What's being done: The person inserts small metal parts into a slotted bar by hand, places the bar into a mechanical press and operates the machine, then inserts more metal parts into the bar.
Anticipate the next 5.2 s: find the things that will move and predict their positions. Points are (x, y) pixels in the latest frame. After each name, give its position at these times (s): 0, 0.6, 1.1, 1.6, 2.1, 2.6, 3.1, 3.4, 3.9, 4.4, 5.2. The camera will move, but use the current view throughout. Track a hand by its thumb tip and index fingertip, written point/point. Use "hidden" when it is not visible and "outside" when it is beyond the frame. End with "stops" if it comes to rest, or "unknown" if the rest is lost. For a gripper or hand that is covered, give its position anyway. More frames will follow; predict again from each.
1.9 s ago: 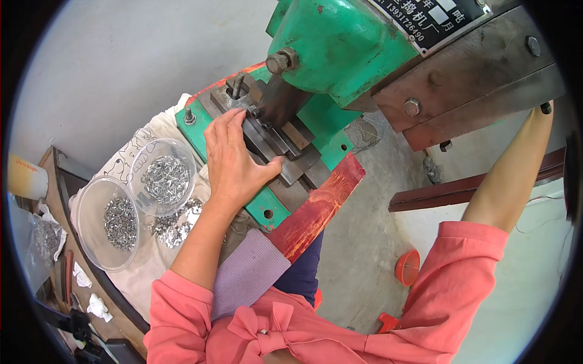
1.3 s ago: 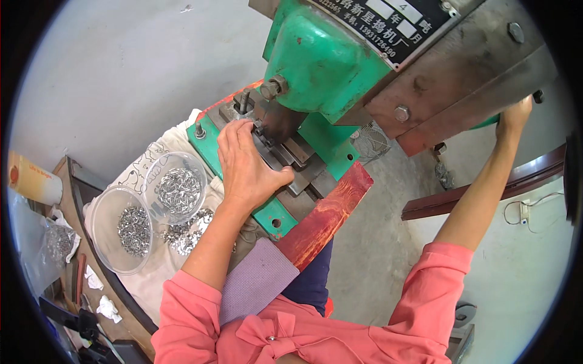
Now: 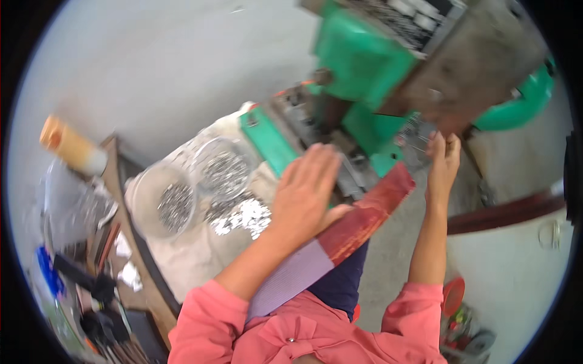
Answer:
slotted dark metal bar: (344, 180) (351, 173) (355, 183) (363, 247) (209, 213) (135, 172) (257, 291) (258, 293) (256, 288) (257, 286) (252, 290)
flat plain metal strip: (349, 177) (355, 170) (357, 181) (363, 250) (198, 214) (169, 200) (307, 256) (304, 255) (284, 255) stops
left hand: (343, 210)/(334, 155) (337, 189)/(335, 146) (337, 179)/(336, 150) (352, 229)/(350, 215) (182, 235)/(183, 213) (138, 196)/(133, 174) (243, 303)/(256, 299) (239, 300)/(248, 302) (251, 302)/(234, 293) (254, 299)/(238, 291) (247, 302)/(234, 293)
right hand: (438, 134)/(435, 132) (362, 153)/(360, 154) (354, 198)/(370, 197) (376, 267)/(374, 252) (226, 203)/(219, 188) (183, 187)/(190, 176) (326, 243)/(330, 239) (324, 242)/(332, 230) (268, 267)/(265, 261) (268, 263)/(269, 260) (258, 274)/(259, 269)

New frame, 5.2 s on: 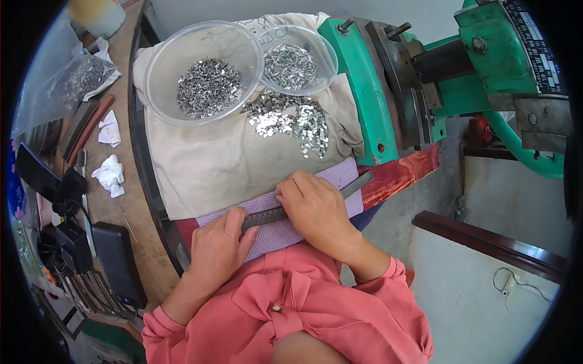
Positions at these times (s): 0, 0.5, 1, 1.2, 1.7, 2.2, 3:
right hand: (280, 198)/(285, 192) (280, 183)/(286, 179) (289, 191)/(292, 184) (288, 194)/(292, 186) (289, 193)/(292, 189) (285, 197)/(286, 193) (307, 87)/(311, 82)

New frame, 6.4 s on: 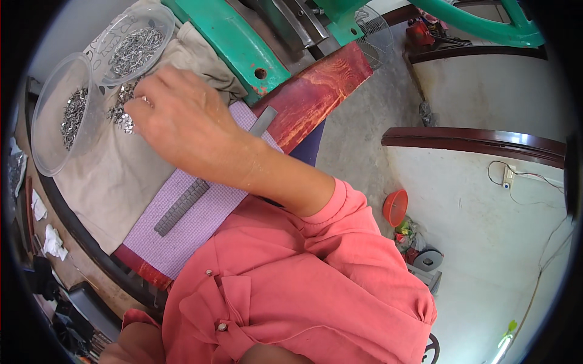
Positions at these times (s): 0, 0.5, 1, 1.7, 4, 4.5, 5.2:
slotted dark metal bar: (181, 207) (181, 207) (181, 207) (181, 207) (181, 207) (181, 207) (187, 194)
pile of small shiny metal pieces: (128, 106) (154, 97) (141, 100) (128, 106) (136, 114) (147, 112) (147, 118)
left hand: outside (451, 332)/(438, 281) (433, 355)/(462, 283) outside/(191, 322) (134, 165)/(133, 127) (152, 189)/(155, 155) (178, 227)/(164, 214)
right hand: (141, 129)/(139, 111) (138, 158)/(133, 111) (132, 145)/(130, 97) (138, 127)/(147, 85) (157, 111)/(140, 97) (176, 145)/(153, 130) (214, 183)/(197, 169)

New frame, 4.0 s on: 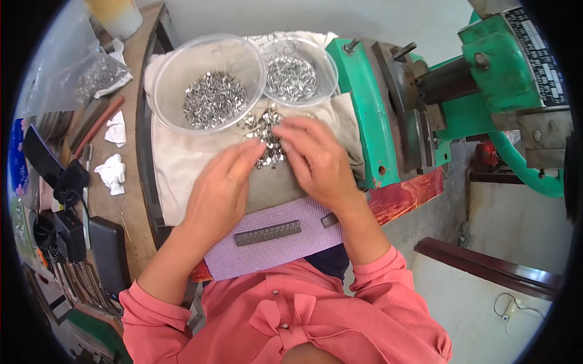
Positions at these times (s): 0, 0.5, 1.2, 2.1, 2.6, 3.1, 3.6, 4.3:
slotted dark metal bar: (268, 233) (268, 233) (272, 224) (271, 221) (271, 221) (271, 221) (262, 223) (265, 225)
pile of small shiny metal pieces: (269, 138) (279, 143) (276, 149) stops
left hand: (239, 175)/(259, 146) (242, 203)/(262, 179) (244, 243)/(242, 228) (230, 203)/(230, 193) (228, 204)/(227, 195) (238, 195)/(233, 187) (250, 240)/(246, 232) (252, 238)/(250, 227)
right hand: (285, 147)/(279, 128) (283, 182)/(273, 160) (297, 228)/(293, 211) (270, 201)/(263, 192) (282, 204)/(272, 194) (269, 200)/(264, 191) (273, 229)/(269, 224) (276, 233)/(272, 224)

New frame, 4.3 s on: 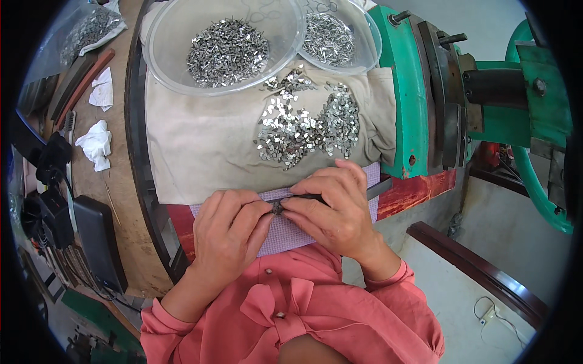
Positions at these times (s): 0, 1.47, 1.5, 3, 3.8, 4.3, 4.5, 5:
slotted dark metal bar: (279, 207) (291, 204) (291, 205) (294, 204) (289, 208) (294, 206) (294, 206) (281, 209)
left hand: (261, 218)/(261, 208) (270, 215)/(270, 205) (270, 216)/(271, 205) (282, 216)/(278, 195) (274, 221)/(272, 206) (280, 217)/(280, 210) (278, 216)/(278, 208) (265, 222)/(261, 210)
right hand: (289, 215)/(288, 206) (299, 177)/(298, 169) (299, 177)/(297, 169) (304, 182)/(307, 176) (290, 180)/(296, 173) (295, 182)/(299, 177) (305, 195)/(310, 191) (295, 216)/(294, 208)

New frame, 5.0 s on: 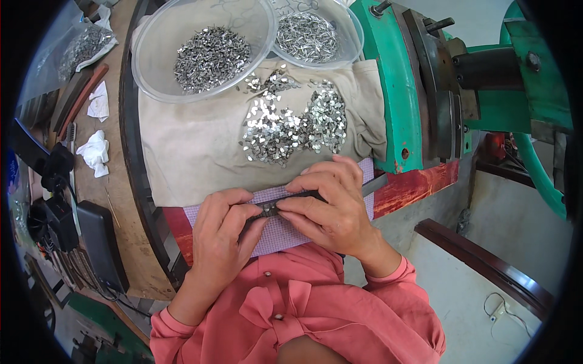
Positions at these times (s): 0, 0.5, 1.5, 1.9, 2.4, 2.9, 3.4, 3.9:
left hand: (258, 222)/(252, 210) (257, 220)/(258, 212) (235, 187)/(238, 177) (242, 197)/(240, 191) (257, 219)/(257, 211) (267, 222)/(270, 210) (233, 182)/(231, 177) (234, 185)/(233, 175)
right hand: (288, 215)/(285, 208) (293, 203)/(292, 198) (294, 176)/(290, 170) (302, 176)/(298, 168) (288, 173)/(293, 168) (298, 210)/(302, 204) (288, 173)/(283, 167) (282, 197)/(284, 195)

